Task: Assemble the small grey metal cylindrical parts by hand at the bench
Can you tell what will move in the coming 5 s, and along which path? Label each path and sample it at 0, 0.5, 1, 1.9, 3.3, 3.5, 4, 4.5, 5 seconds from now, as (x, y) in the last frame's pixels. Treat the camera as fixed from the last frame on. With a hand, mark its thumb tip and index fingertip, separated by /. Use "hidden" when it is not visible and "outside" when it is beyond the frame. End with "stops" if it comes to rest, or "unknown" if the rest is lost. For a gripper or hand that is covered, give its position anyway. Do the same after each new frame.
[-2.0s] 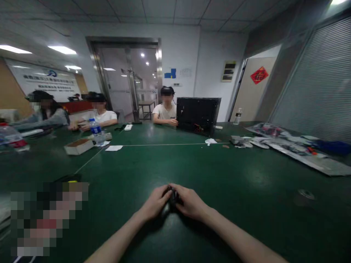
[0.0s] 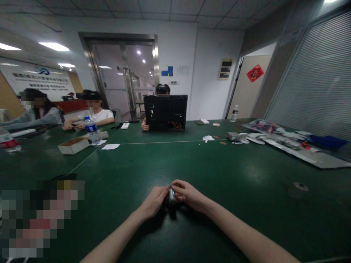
left hand: (171, 185)/(172, 200) (172, 188)/(171, 201) (172, 189)/(171, 200) (175, 203)/(175, 190) (171, 200)/(172, 189) stops

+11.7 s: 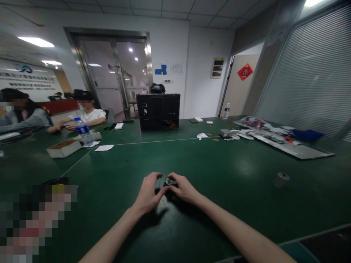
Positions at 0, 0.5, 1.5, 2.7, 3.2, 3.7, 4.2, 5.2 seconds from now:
small shiny metal cylinder: (169, 182) (251, 162) (254, 165) stops
tiny metal screw: hidden (173, 187) (173, 184) (165, 179) (166, 180) (165, 179) (173, 171) (254, 161)
left hand: (166, 187)/(164, 178) (168, 186)/(166, 180) (159, 190)/(166, 183) (164, 182)/(165, 182) (165, 183)/(165, 182) (164, 181)/(165, 182) (165, 183)/(164, 180) (165, 184)/(165, 179)
right hand: (168, 186)/(166, 181) (245, 159)/(250, 159) (175, 190)/(171, 187) (164, 179)/(166, 180) (165, 179)/(167, 178) (165, 178)/(165, 181) (172, 171)/(173, 169) (255, 161)/(256, 160)

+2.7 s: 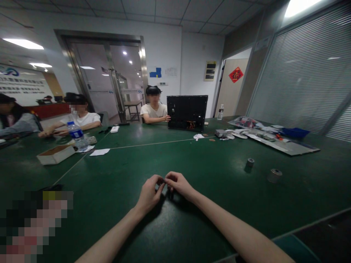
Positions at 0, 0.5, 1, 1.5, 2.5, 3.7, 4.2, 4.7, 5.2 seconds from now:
larger dull grey metal cylinder: (275, 175) (275, 175) (275, 175) (275, 175) (275, 175) hidden (192, 166) (172, 188) (171, 189)
tiny metal screw: (165, 181) (165, 182) (165, 181) (172, 172) (249, 159) hidden hidden hidden hidden
left hand: (164, 184)/(164, 184) (164, 185)/(164, 184) (164, 183)/(164, 184) (165, 185)/(164, 182) (165, 186)/(165, 181) (164, 187)/(165, 183) (164, 185)/(165, 183) (161, 180)/(162, 184) (171, 200)/(172, 183)
right hand: (164, 180)/(166, 181) (165, 181)/(166, 179) (165, 179)/(164, 182) (171, 172)/(172, 170) (250, 160)/(251, 158) (264, 167)/(268, 164) (193, 170)/(187, 157) (172, 203)/(163, 173) (172, 202)/(166, 192)

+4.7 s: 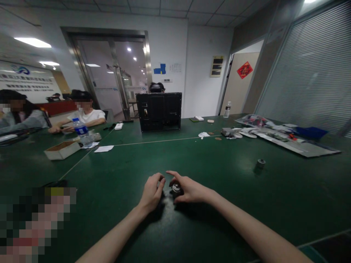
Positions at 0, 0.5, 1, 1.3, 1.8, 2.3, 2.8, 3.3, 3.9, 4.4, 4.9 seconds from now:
left hand: (165, 180)/(166, 184) (175, 201)/(176, 183) (173, 199)/(175, 179) (174, 196)/(172, 177) (175, 194)/(171, 177) (176, 196)/(171, 178) stops
right hand: (176, 205)/(167, 172) (176, 203)/(170, 192) (171, 193)/(172, 190) (175, 180)/(170, 187) (173, 184)/(170, 186) (174, 181)/(169, 185) (171, 187)/(167, 185) (174, 189)/(167, 187) stops

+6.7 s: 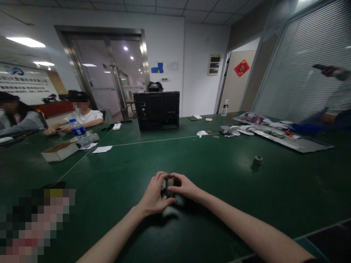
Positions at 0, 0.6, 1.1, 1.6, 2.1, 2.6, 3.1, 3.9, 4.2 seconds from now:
larger dull grey metal cylinder: (171, 188) (168, 186) (169, 186) (167, 184) (167, 184) (233, 154) (287, 171) (288, 173) (288, 173)
tiny metal screw: hidden hidden hidden hidden hidden (177, 186) (177, 186) (170, 184) (168, 183)
left hand: (174, 199)/(172, 178) (171, 190)/(170, 184) (171, 191)/(170, 185) (169, 188)/(168, 183) (170, 185)/(168, 179) (170, 187)/(169, 178) (171, 188)/(170, 180) (167, 189)/(170, 186) (166, 185)/(168, 184)
right hand: (168, 191)/(166, 181) (171, 188)/(168, 176) (173, 177)/(171, 177) (180, 188)/(176, 187) (168, 194)/(166, 184) (227, 157)/(229, 152) (280, 167)/(288, 164) (174, 187)/(172, 188) (169, 182)/(167, 182)

